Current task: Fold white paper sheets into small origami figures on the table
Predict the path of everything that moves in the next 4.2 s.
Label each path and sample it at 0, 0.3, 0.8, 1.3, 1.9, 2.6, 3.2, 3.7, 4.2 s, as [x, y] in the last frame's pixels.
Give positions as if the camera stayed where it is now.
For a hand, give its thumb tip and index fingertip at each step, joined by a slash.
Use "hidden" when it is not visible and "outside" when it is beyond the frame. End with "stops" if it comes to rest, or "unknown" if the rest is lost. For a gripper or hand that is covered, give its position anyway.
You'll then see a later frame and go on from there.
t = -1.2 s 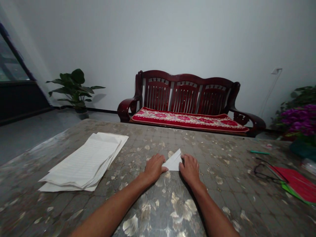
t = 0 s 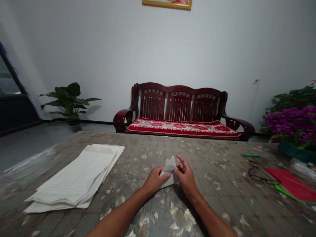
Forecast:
folded white origami paper: [169, 171] [163, 173] [160, 171] [161, 173] [156, 184] [153, 190] [153, 193] [160, 180] [159, 175]
left hand: [170, 175]/[172, 174] [163, 176]/[166, 176] [158, 171]/[163, 175] [159, 170]/[164, 174] [159, 166]/[158, 167] [157, 166]/[155, 170] [158, 166]/[155, 172] [160, 173]/[159, 183] [158, 170]/[163, 167]
right hand: [174, 168]/[177, 157] [168, 166]/[171, 155] [164, 162]/[167, 153] [168, 159]/[168, 153] [161, 166]/[163, 156] [159, 172]/[157, 168] [159, 171]/[159, 178] [167, 163]/[165, 165] [157, 175]/[161, 162]

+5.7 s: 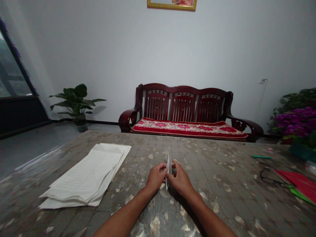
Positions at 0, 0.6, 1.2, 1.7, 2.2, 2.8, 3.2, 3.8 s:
folded white origami paper: [169, 167] [167, 172] [169, 177] [168, 179] [168, 179] [168, 180] [169, 182] [165, 176]
left hand: [168, 169]/[171, 168] [166, 168]/[165, 164] [163, 169]/[165, 167] [159, 172]/[163, 171] [159, 171]/[164, 172] [162, 175]/[165, 175] [160, 180]/[163, 179] [156, 171]/[157, 172]
right hand: [169, 174]/[171, 160] [171, 173]/[168, 160] [176, 171]/[173, 159] [177, 177]/[172, 167] [175, 177]/[169, 170] [177, 179]/[169, 176] [180, 179]/[175, 180] [173, 176]/[171, 176]

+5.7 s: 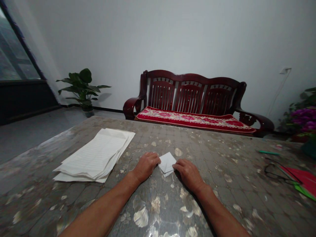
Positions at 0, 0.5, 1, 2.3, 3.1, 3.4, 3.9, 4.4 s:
left hand: [158, 162]/[159, 165] [158, 162]/[161, 163] [158, 163]/[161, 163] [158, 167]/[161, 167] [165, 167]/[161, 167] [164, 169]/[161, 166] [165, 166]/[167, 166] [167, 168]/[172, 161]
right hand: [176, 168]/[173, 169] [173, 169]/[171, 166] [174, 168]/[172, 168] [174, 171]/[171, 170] [175, 172]/[171, 171] [174, 173]/[171, 172] [171, 174]/[168, 175] [176, 170]/[171, 171]

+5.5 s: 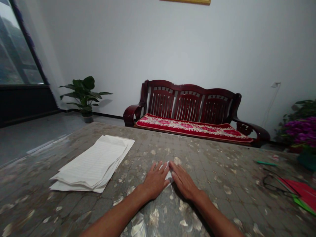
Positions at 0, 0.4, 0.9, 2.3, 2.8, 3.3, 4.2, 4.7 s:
folded white origami paper: [169, 173] [166, 175] [167, 175] [167, 171] [167, 172] [169, 177] [171, 166] [168, 165]
left hand: [170, 181]/[171, 167] [167, 184]/[169, 172] [164, 192]/[169, 179] [161, 196]/[167, 186] [164, 171]/[162, 156] [167, 180]/[165, 159] [157, 173]/[168, 172] [171, 190]/[173, 176]
right hand: [172, 174]/[169, 163] [169, 174]/[166, 165] [170, 165]/[167, 160] [171, 153]/[169, 151] [173, 172]/[173, 161] [174, 171]/[172, 160] [186, 170]/[178, 165] [171, 173]/[167, 163]

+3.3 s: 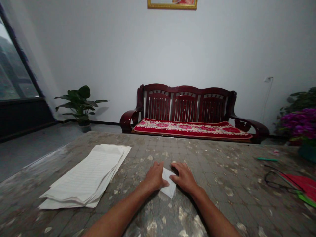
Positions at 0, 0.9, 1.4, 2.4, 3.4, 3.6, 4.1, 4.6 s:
folded white origami paper: [168, 182] [169, 170] [166, 170] [167, 173] [163, 176] stops
left hand: [166, 186]/[163, 164] [155, 180]/[166, 178] [169, 197]/[172, 182] [166, 186]/[167, 186] [161, 197]/[163, 168] [162, 199]/[163, 168] [159, 180]/[162, 171] [158, 176]/[161, 173]
right hand: [172, 176]/[170, 165] [185, 174]/[176, 170] [168, 179]/[165, 168] [171, 166]/[167, 162] [180, 174]/[172, 168] [175, 176]/[166, 168] [173, 180]/[167, 174] [172, 176]/[169, 173]

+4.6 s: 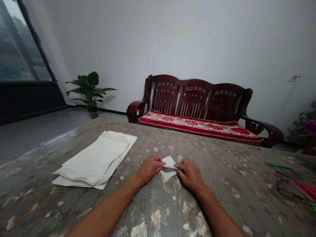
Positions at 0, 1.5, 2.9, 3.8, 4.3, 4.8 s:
left hand: [163, 167]/[166, 165] [159, 165]/[158, 164] [158, 162]/[156, 165] [159, 162]/[155, 163] [156, 161]/[154, 162] [167, 172]/[173, 162]
right hand: [177, 170]/[174, 167] [180, 167]/[181, 170] [178, 164]/[181, 169] stops

